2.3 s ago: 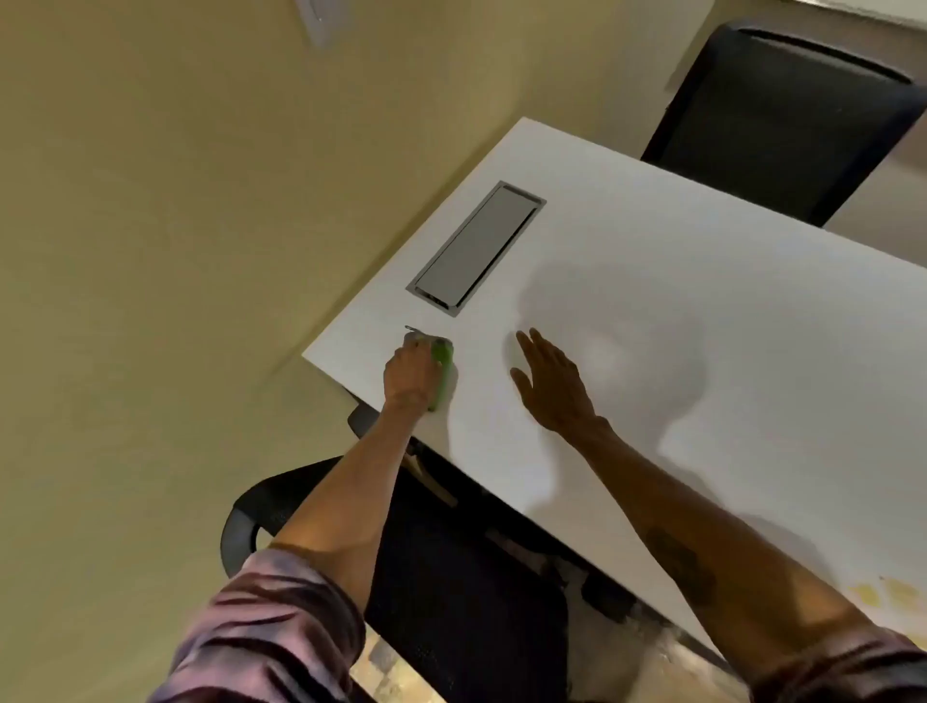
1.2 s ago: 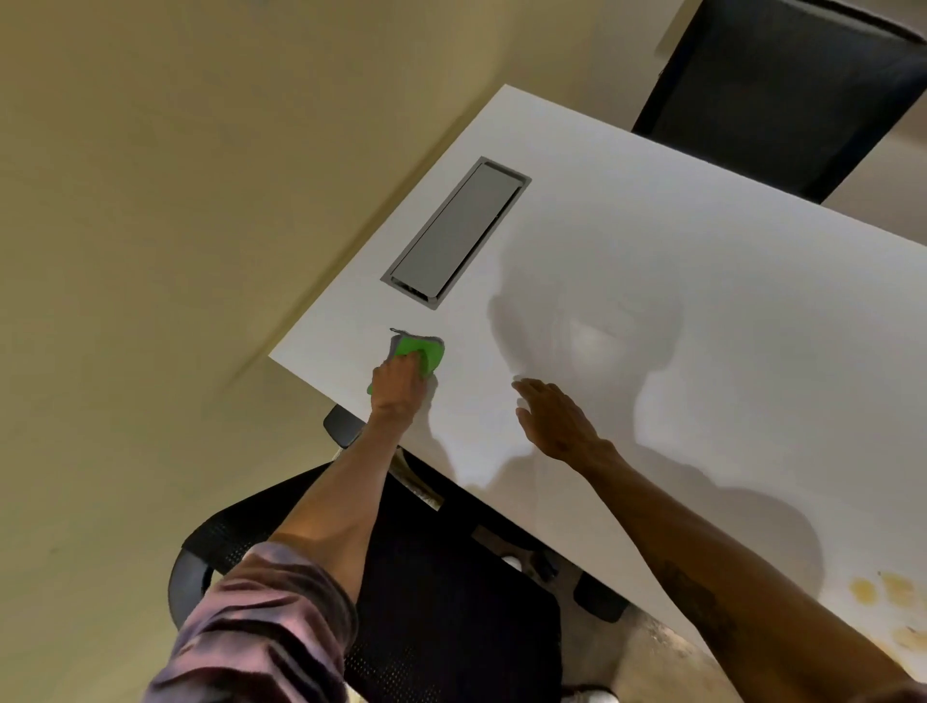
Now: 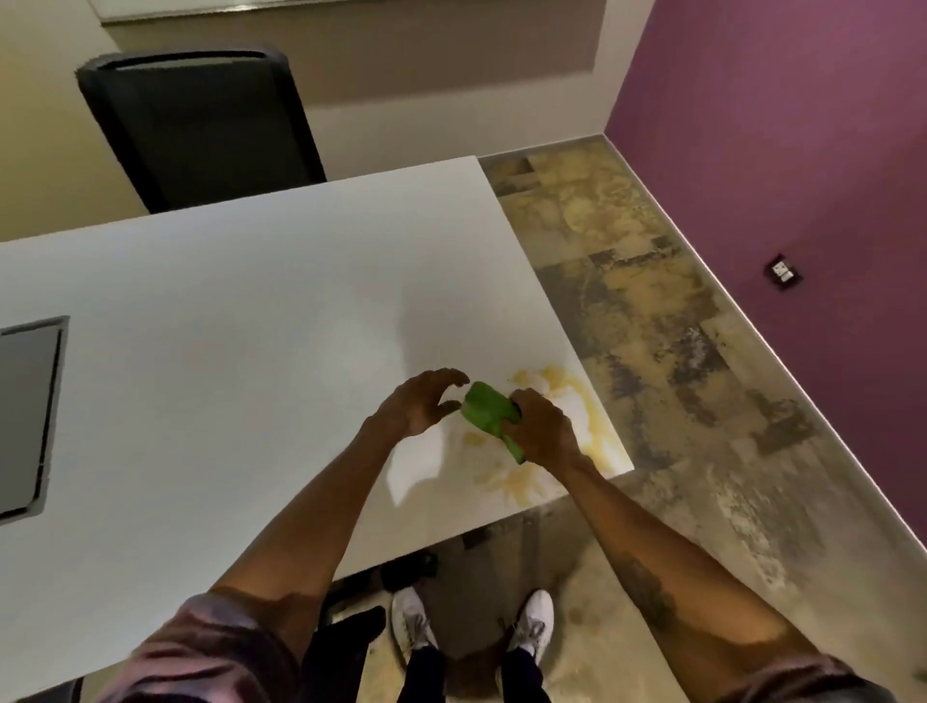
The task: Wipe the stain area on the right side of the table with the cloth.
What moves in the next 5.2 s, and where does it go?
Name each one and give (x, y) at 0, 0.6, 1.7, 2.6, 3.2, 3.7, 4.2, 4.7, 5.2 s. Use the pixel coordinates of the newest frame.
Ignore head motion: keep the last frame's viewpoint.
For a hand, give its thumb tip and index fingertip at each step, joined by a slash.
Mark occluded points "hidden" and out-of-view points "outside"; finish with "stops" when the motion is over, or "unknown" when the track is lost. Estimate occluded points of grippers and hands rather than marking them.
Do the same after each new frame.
green and gray cloth: (494, 415) (620, 435) (558, 347) (553, 364) (550, 441) (561, 398) (589, 444) (485, 468) (558, 428)
left hand: (456, 401)/(465, 382) (449, 412)/(441, 381) (434, 411)/(422, 383) (433, 411)/(423, 383) (428, 414)/(419, 391) (418, 442)/(408, 417) (418, 442)/(404, 418) (413, 442)/(404, 419) (401, 453)/(386, 429)
right hand: (501, 420)/(512, 419) (600, 437)/(620, 445) (549, 350)/(566, 330) (554, 376)/(549, 349) (558, 460)/(543, 431) (556, 406)/(559, 379) (592, 460)/(588, 427) (485, 490)/(483, 452) (558, 437)/(566, 408)

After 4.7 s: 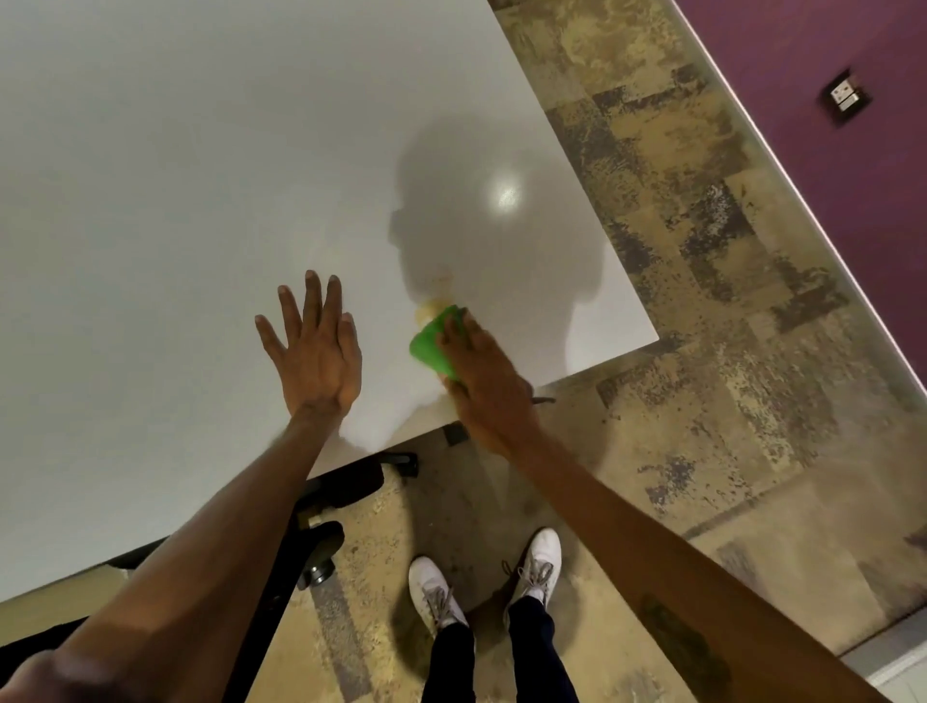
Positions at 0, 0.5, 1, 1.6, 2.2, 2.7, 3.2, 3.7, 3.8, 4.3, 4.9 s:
green and gray cloth: (446, 346) (553, 286) (444, 372) (547, 179) (429, 221) (382, 385) (395, 439) (486, 403) (503, 395) (612, 351) (679, 339)
left hand: (340, 316)/(327, 285) (322, 333)/(300, 300) (324, 335)/(301, 303) (320, 335)/(287, 298) (312, 333)/(290, 298) (308, 336)/(292, 302) (315, 335)/(297, 303) (314, 334)/(297, 303) (313, 334)/(299, 305) (335, 291)/(293, 314) (347, 288)/(323, 296)
right hand: (447, 376)/(442, 325) (552, 300)/(564, 256) (459, 399)/(434, 356) (543, 181)/(567, 156) (422, 232)/(425, 185) (389, 410)/(360, 385) (419, 448)/(371, 464) (496, 413)/(467, 423) (513, 409)/(488, 415) (651, 366)/(595, 372) (702, 367)/(650, 351)

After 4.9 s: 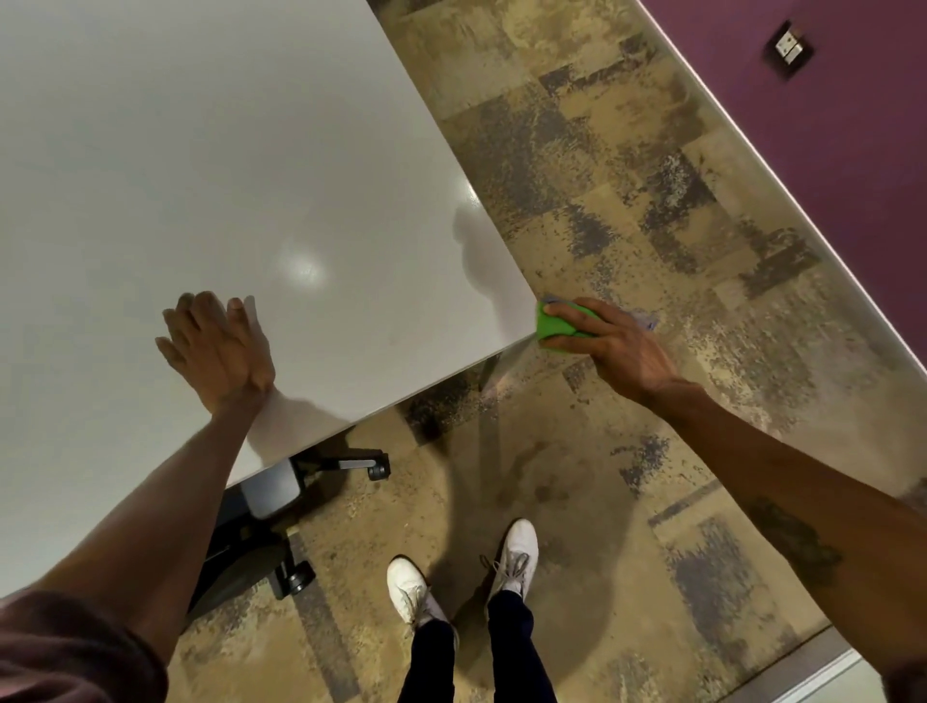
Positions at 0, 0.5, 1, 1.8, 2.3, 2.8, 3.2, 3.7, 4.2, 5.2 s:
green and gray cloth: (574, 322) (566, 303) (513, 237) (431, 147) (358, 203) (317, 334) (322, 437) (487, 301) (432, 203) (274, 473)
left hand: (224, 305)/(211, 314) (222, 307)/(210, 316) (233, 301)/(211, 310) (217, 289)/(198, 293) (225, 305)/(205, 300) (214, 309)/(201, 296) (215, 339)/(211, 315) (224, 366)/(204, 335) (226, 364)/(201, 330) (184, 374)/(198, 358)
right hand: (601, 347)/(545, 336) (560, 289)/(555, 293) (520, 218)/(512, 222) (423, 125)/(432, 116) (337, 196)/(333, 167) (311, 339)/(292, 308) (313, 439)/(297, 411) (486, 283)/(495, 264) (423, 199)/(443, 173) (275, 481)/(257, 445)

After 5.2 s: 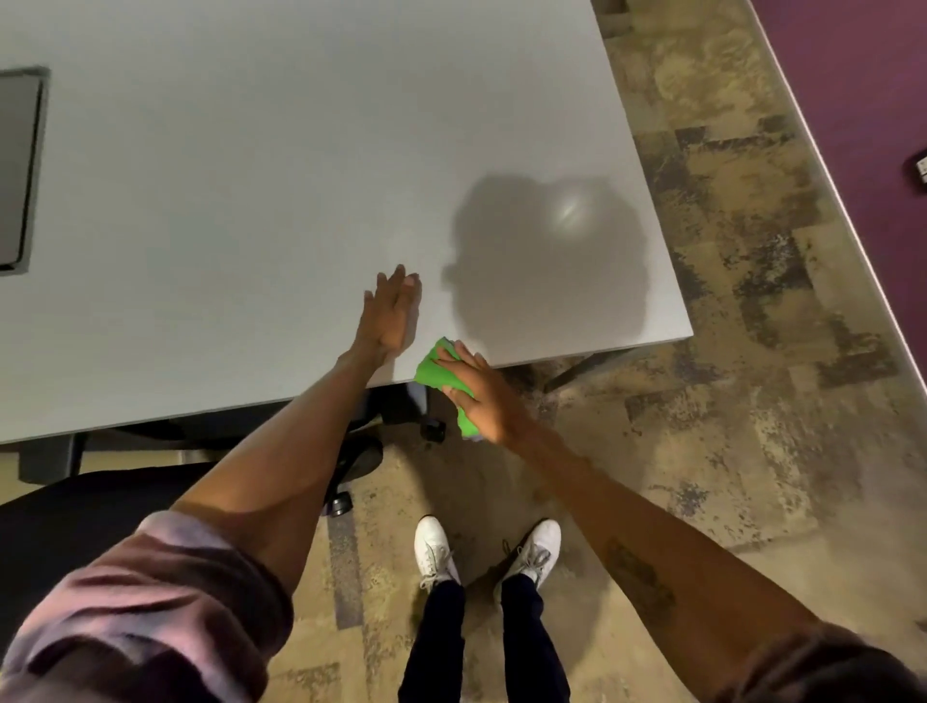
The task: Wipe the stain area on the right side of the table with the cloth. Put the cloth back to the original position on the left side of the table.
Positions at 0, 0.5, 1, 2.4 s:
green and gray cloth: (449, 381) (445, 355) (392, 287) (11, 340)
left hand: (405, 282)/(404, 274) (380, 286)/(387, 285) (409, 325)/(381, 287) outside
right hand: (450, 387)/(440, 355) (447, 353)/(450, 343) (391, 275)/(401, 287) (57, 300)/(61, 306)

